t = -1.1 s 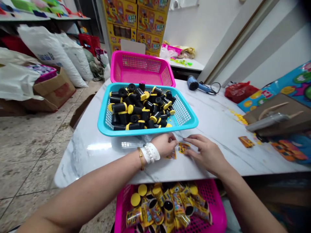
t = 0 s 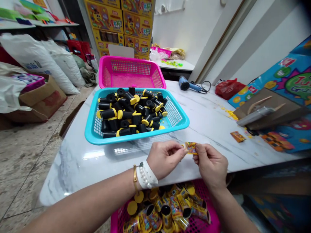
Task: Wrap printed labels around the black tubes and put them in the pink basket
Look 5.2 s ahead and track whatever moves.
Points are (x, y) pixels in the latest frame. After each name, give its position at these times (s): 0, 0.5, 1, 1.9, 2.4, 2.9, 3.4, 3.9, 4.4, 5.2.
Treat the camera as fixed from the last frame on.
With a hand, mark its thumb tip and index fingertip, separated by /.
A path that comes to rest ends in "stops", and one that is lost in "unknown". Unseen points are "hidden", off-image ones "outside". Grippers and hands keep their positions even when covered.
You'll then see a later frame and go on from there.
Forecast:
printed yellow label sleeve: (190, 148) (190, 150) (180, 148) (178, 144) (178, 143) (177, 141) (177, 144) (180, 144) (178, 149) (180, 150)
black tube with yellow cap: hidden hidden (157, 104) (188, 147) (188, 146) (193, 144) (187, 147) (188, 146) (187, 153) (183, 151)
left hand: (186, 150)/(185, 155) (190, 146)/(184, 150) (183, 149)/(178, 146) (175, 139)/(174, 143) (175, 137)/(175, 143) (172, 138)/(174, 141) (174, 138)/(175, 144) (176, 138)/(179, 145) (191, 158)/(187, 153) (188, 154)/(185, 150)
right hand: (197, 145)/(194, 153) (184, 151)/(186, 152) (155, 108)/(154, 103) (190, 149)/(186, 141) (187, 150)/(189, 143) (194, 149)/(193, 141) (185, 151)/(185, 137) (186, 150)/(186, 142) (185, 162)/(190, 144) (188, 161)/(190, 151)

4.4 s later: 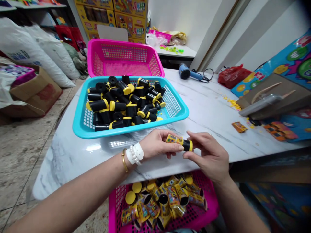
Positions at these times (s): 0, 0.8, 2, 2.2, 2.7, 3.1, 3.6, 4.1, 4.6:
printed yellow label sleeve: (174, 140) (178, 141) (182, 149) (183, 153) (187, 172) (193, 160) (192, 180) hidden hidden
black tube with yellow cap: (184, 144) (180, 142) (183, 149) (184, 154) (188, 174) (194, 161) (193, 181) hidden hidden
printed yellow label sleeve: (159, 150) (159, 150) (159, 150) (159, 150) (159, 150) (159, 150) (159, 150) (162, 150) (179, 140)
left hand: (189, 150)/(184, 144) (185, 146)/(182, 141) (187, 142)/(181, 146) (189, 145)/(180, 150) (199, 176)/(188, 175) (197, 161)/(189, 161) (204, 173)/(188, 189) (160, 143)/(159, 145) (181, 141)/(175, 138)
right hand: (183, 153)/(188, 135) (186, 152)/(188, 142) (189, 152)/(188, 146) (190, 155)/(188, 147) (198, 180)/(198, 170) (201, 166)/(199, 157) (200, 185)/(199, 181) (190, 172)/(185, 165) (181, 143)/(182, 152)

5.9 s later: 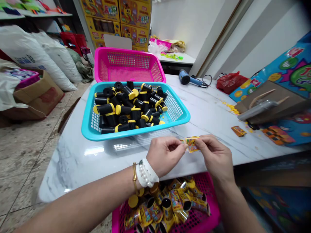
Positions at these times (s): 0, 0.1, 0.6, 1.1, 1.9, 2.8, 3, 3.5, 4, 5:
printed yellow label sleeve: (191, 143) (192, 144) (194, 142) (182, 142) (176, 143) (177, 139) (178, 140) (175, 141) (173, 142) (178, 147)
black tube with yellow cap: hidden hidden hidden hidden (174, 88) (189, 141) (190, 144) (187, 145) (177, 144) (181, 149)
left hand: (186, 145)/(184, 153) (187, 145)/(186, 154) (187, 139)/(181, 143) (186, 140)/(185, 143) (176, 136)/(175, 139) (177, 133)/(178, 139) (176, 132)/(177, 138) (189, 142)/(182, 142) (192, 147)/(185, 146) (191, 146)/(186, 155)
right hand: (196, 141)/(196, 145) (197, 141)/(196, 146) (200, 141)/(199, 146) (191, 133)/(188, 141) (179, 84)/(174, 79) (185, 145)/(192, 138) (183, 148)/(191, 140) (185, 151)/(190, 141) (181, 153)/(184, 145) (187, 152)/(188, 146)

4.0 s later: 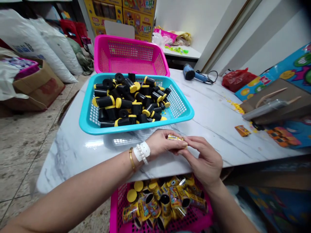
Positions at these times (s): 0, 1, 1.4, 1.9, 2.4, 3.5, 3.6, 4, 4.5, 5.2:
printed yellow label sleeve: (175, 139) (179, 144) (183, 144) (180, 142) (181, 140) (182, 145) (183, 147) (185, 147) (184, 150) (183, 164)
black tube with yellow cap: (179, 141) (183, 147) (185, 145) (182, 142) (183, 140) (182, 146) (183, 147) (186, 148) (185, 151) (183, 165)
left hand: (195, 146)/(187, 144) (194, 144)/(187, 153) (192, 138)/(187, 147) (192, 142)/(188, 139) (192, 145)/(184, 142) (190, 135)/(179, 146) (190, 134)/(182, 148) (191, 136)/(184, 147) (193, 140)/(184, 157) (188, 132)/(183, 153)
right hand: (182, 151)/(186, 143) (188, 150)/(191, 144) (188, 151)/(192, 139) (186, 146)/(187, 141) (190, 142)/(187, 139) (186, 149)/(185, 140) (185, 151)/(186, 143) (189, 151)/(190, 146) (189, 154)/(191, 153) (188, 174)/(187, 173)

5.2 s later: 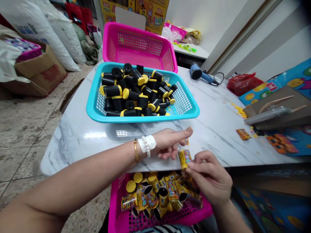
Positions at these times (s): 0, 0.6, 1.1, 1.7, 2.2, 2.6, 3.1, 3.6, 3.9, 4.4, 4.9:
printed yellow label sleeve: (185, 142) (182, 139) (183, 131) (186, 136) (196, 139) (194, 138) (191, 136) (185, 131) (182, 129) (182, 132) (183, 135)
black tube with yellow cap: hidden hidden hidden hidden hidden hidden hidden (175, 88) (196, 129) (192, 140) (191, 143)
left hand: (194, 127)/(185, 148) (183, 131)/(174, 136) (188, 136)/(180, 136) (193, 139)/(180, 136) (191, 135)/(185, 143) (196, 142)/(193, 140) (193, 136)/(185, 139) unknown
right hand: (188, 168)/(189, 167) (185, 137)/(184, 134) (186, 134)/(186, 135) (192, 136)/(193, 131) (204, 134)/(193, 141) (200, 137)/(192, 144) (187, 100)/(184, 105) (177, 93)/(173, 86) (202, 132)/(198, 122) (193, 146)/(187, 131) (190, 140)/(185, 138)

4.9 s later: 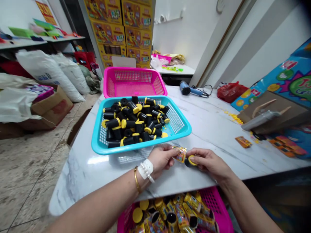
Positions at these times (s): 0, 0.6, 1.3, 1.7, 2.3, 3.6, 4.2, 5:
printed yellow label sleeve: (181, 154) (178, 149) (178, 150) (180, 154) (179, 148) (178, 158) (182, 155) (191, 169)
black tube with yellow cap: (191, 161) (196, 153) (188, 154) (187, 158) (191, 149) (181, 159) (183, 156) (193, 170)
left hand: (180, 148)/(177, 154) (176, 147)/(176, 148) (177, 145)/(177, 149) (181, 148)/(179, 152) (177, 146)/(176, 148) (194, 165)/(188, 162) (191, 162)/(192, 156) (192, 157)/(187, 158)
right hand: (189, 158)/(185, 156) (194, 159)/(194, 148) (188, 157)/(189, 152) (185, 152)/(185, 152) (194, 153)/(192, 143) (187, 168)/(188, 159) (187, 162)/(188, 154) (197, 184)/(197, 174)

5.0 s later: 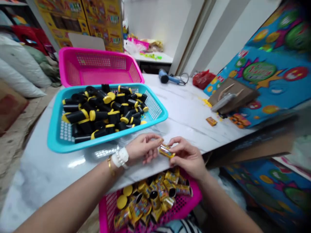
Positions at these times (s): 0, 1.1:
pink basket of labelled tubes: (150, 201) (158, 223)
left hand: (165, 140)/(163, 142) outside/(178, 224)
right hand: (170, 163)/(170, 155) (201, 192)/(191, 181)

